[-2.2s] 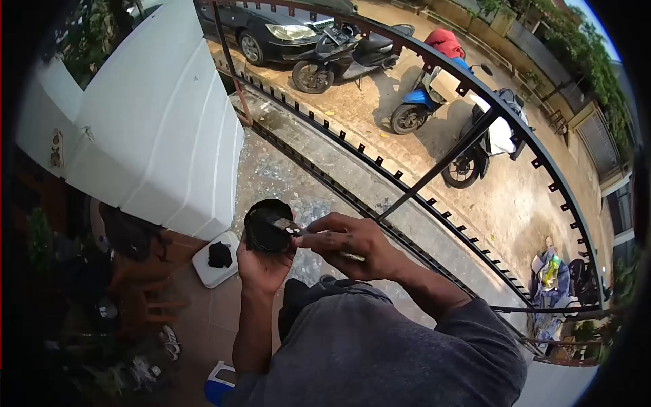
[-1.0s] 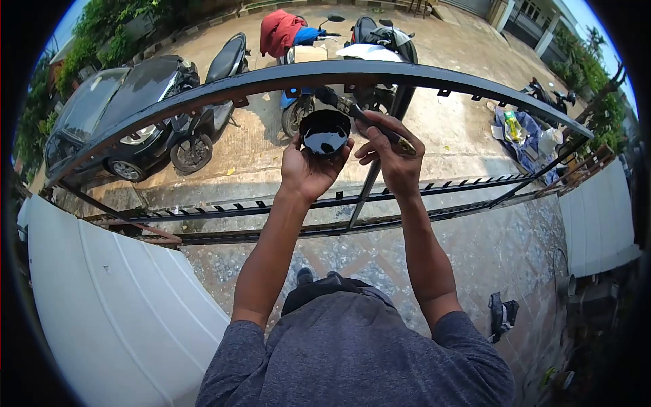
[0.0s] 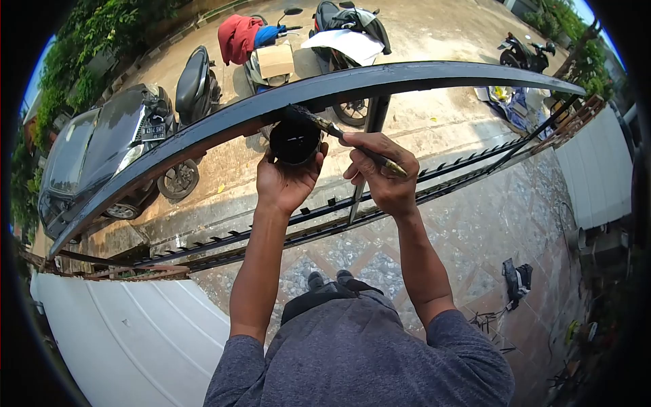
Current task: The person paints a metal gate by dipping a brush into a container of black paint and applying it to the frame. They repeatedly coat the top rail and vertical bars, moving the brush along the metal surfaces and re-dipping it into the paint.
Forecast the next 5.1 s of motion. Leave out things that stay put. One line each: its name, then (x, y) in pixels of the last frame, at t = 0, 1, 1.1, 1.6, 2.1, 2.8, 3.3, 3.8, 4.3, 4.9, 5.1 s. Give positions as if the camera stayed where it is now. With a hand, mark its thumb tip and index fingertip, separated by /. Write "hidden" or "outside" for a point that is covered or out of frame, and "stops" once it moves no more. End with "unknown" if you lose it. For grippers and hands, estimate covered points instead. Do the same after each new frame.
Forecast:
small black paint container: (295, 142) (296, 139) (296, 141) (283, 151) (257, 164) (245, 166) (241, 167) (242, 172) (278, 198) (283, 207) (289, 200)
paintbrush with dark handle: (346, 138) (367, 141) (351, 149) (323, 165) (225, 205) (326, 152) (236, 185) (297, 191) (304, 241) (287, 256) (295, 261)
left hand: (276, 143)/(304, 127) (280, 138)/(310, 125) (277, 140)/(306, 127) (267, 149)/(294, 137) (235, 161)/(262, 157) (230, 164)/(254, 153) (229, 163)/(251, 153) (228, 167)/(254, 159) (257, 183)/(287, 183) (266, 189)/(292, 190) (273, 186)/(296, 190)
right hand: (353, 156)/(347, 139) (359, 160)/(366, 142) (351, 174)/(355, 156) (325, 184)/(327, 169) (236, 221)/(225, 209) (331, 170)/(331, 151) (238, 204)/(232, 190) (300, 210)/(301, 189) (302, 245)/(304, 232) (288, 269)/(282, 252) (293, 268)/(284, 258)

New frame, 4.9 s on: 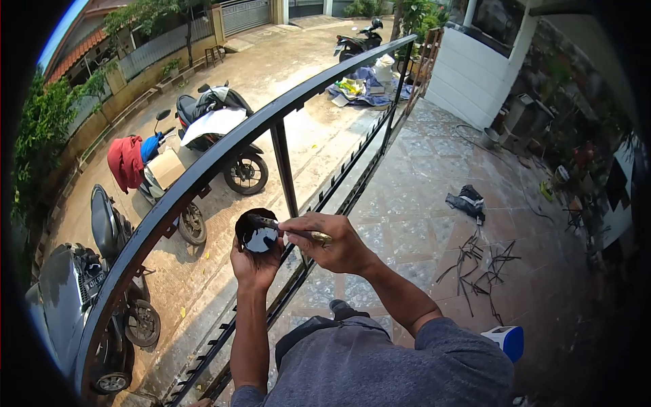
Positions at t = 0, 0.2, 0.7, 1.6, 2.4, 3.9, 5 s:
small black paint container: (257, 231) (258, 226) (258, 217) (243, 188) (242, 186) (220, 234) (227, 229)
paintbrush with dark handle: (288, 228) (294, 230) (300, 209) (290, 138) (318, 125) (173, 135) (259, 94)
left hand: (238, 227)/(257, 212) (241, 225)/(259, 214) (242, 215)/(262, 201) (227, 194)/(242, 174) (227, 188)/(244, 172) (202, 241)/(216, 222) (213, 233)/(229, 216)
right hand: (294, 239)/(283, 225) (296, 241)/(287, 229) (304, 216)/(300, 201) (300, 142)/(293, 133) (320, 135)/(319, 122) (166, 118)/(170, 127) (255, 91)/(262, 90)

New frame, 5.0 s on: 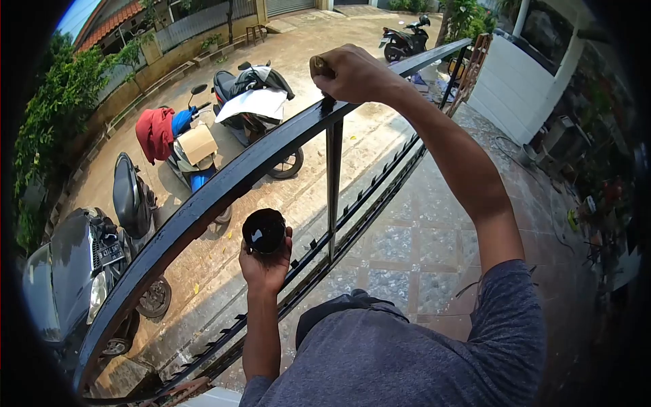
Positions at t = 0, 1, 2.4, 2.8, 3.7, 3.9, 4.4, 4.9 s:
small black paint container: (264, 231) (307, 208) (299, 185) (303, 187) (286, 167) (286, 167) (286, 165) (280, 173)
paintbrush with dark handle: (324, 83) (338, 187) (338, 175) (333, 168) (327, 150) (330, 142) (323, 139) (313, 172)
left hand: (248, 234)/(268, 217) (283, 208)/(306, 191) (280, 187)/(298, 171) (284, 190)/(301, 174) (270, 168)/(292, 154) (271, 167)/(294, 154) (272, 164)/(296, 153) (272, 168)/(291, 156)
right hand: (320, 80)/(329, 79) (337, 187)/(334, 183) (337, 175)/(334, 170) (329, 170)/(327, 169) (350, 148)/(337, 141) (353, 140)/(339, 132) (351, 138)/(333, 131) (324, 191)/(321, 184)

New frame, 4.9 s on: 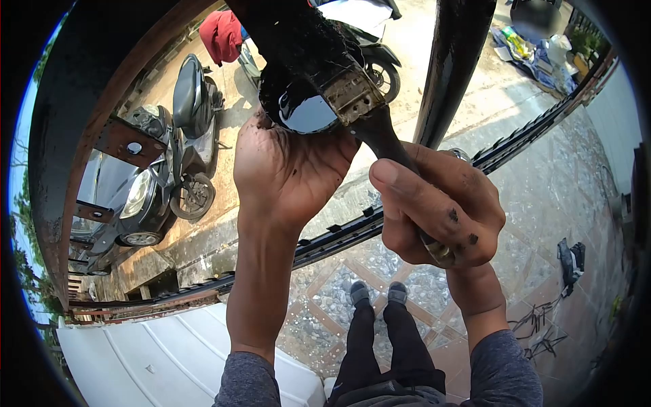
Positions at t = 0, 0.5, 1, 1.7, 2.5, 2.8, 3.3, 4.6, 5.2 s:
small black paint container: (300, 100) (309, 96) (292, 103) (289, 104) (295, 109) (290, 109) (318, 93) (300, 100) (308, 96)
paintbrush with dark handle: (368, 124) (387, 98) (345, 148) (369, 152) (385, 153) (384, 129) (309, 134) (484, 116) (325, 123)
left hand: (283, 86)/(339, 66) (285, 86)/(345, 70) (275, 85)/(343, 75) (282, 87)/(340, 65) (294, 93)/(351, 81) (284, 86)/(347, 74) (290, 71)/(355, 70) (275, 94)/(327, 78) (283, 99)/(353, 98)
right hand: (388, 193)/(377, 178) (371, 188)/(367, 157) (338, 232)/(319, 204) (366, 226)/(362, 201) (375, 234)/(392, 202) (331, 242)/(370, 184) (318, 235)/(310, 187) (475, 142)/(483, 76) (343, 251)/(349, 199)

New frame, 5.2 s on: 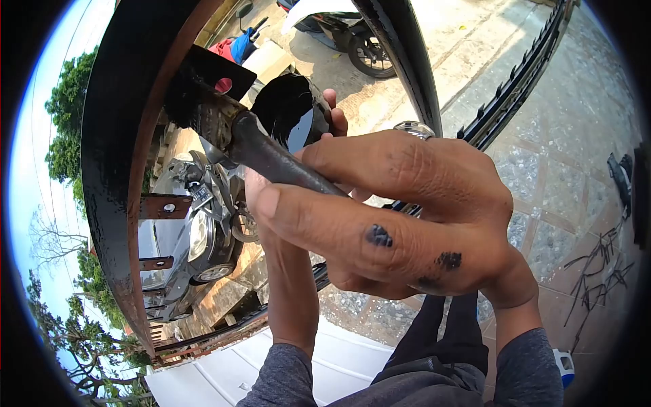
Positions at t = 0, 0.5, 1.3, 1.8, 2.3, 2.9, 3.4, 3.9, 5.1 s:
small black paint container: (290, 112) (286, 138) (295, 139) (313, 130) (309, 187) (294, 306) (295, 285) (244, 233) (218, 193)
paintbrush with dark handle: (267, 155) (348, 153) (311, 212) (540, 273) (462, 314) (281, 404) (297, 400) (256, 333) (248, 234)
left hand: (271, 122)/(327, 96) (268, 128)/(303, 100) (277, 130)/(312, 106) (288, 124)/(323, 95) (278, 184)/(309, 155) (262, 285)/(287, 290) (267, 268)/(291, 268) (224, 221)/(237, 218) (206, 185)/(227, 174)
right hand: (328, 242)/(290, 209) (386, 213)/(353, 188) (363, 264)/(315, 238) (592, 320)/(577, 251) (491, 346)/(508, 289) (275, 399)/(273, 396) (297, 400)/(292, 395) (258, 342)/(245, 316) (267, 248)/(250, 215)

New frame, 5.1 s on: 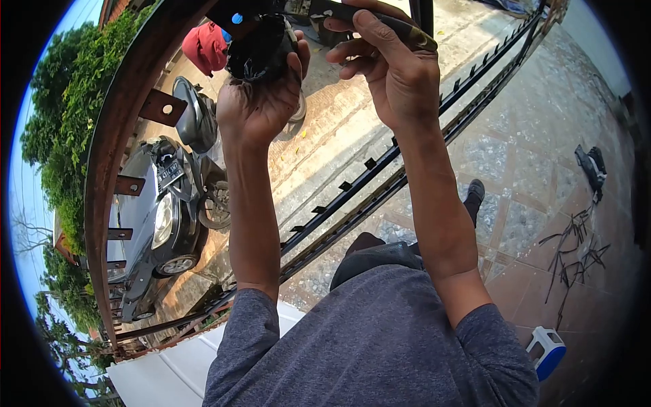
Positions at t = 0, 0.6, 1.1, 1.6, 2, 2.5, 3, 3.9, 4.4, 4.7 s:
small black paint container: (259, 53) (272, 53) (270, 62) (275, 59) (273, 59) (271, 60) (273, 56) (278, 45) (285, 45) (289, 42)
paintbrush with dark handle: (341, 14) (339, 40) (305, 43) (344, 49) (332, 44) (347, 27) (360, 13) outside outside outside
left hand: (247, 48)/(283, 29) (258, 48)/(288, 30) (257, 62)/(284, 45) (260, 57)/(287, 37) unknown
right hand: (362, 16)/(348, 3) (364, 45)/(352, 26) (333, 54)/(322, 33) (357, 63)/(350, 42) (350, 53)/(341, 32) (361, 35)/(353, 20) (364, 20)/(357, 3) (381, 1)/outside (384, 4)/outside outside

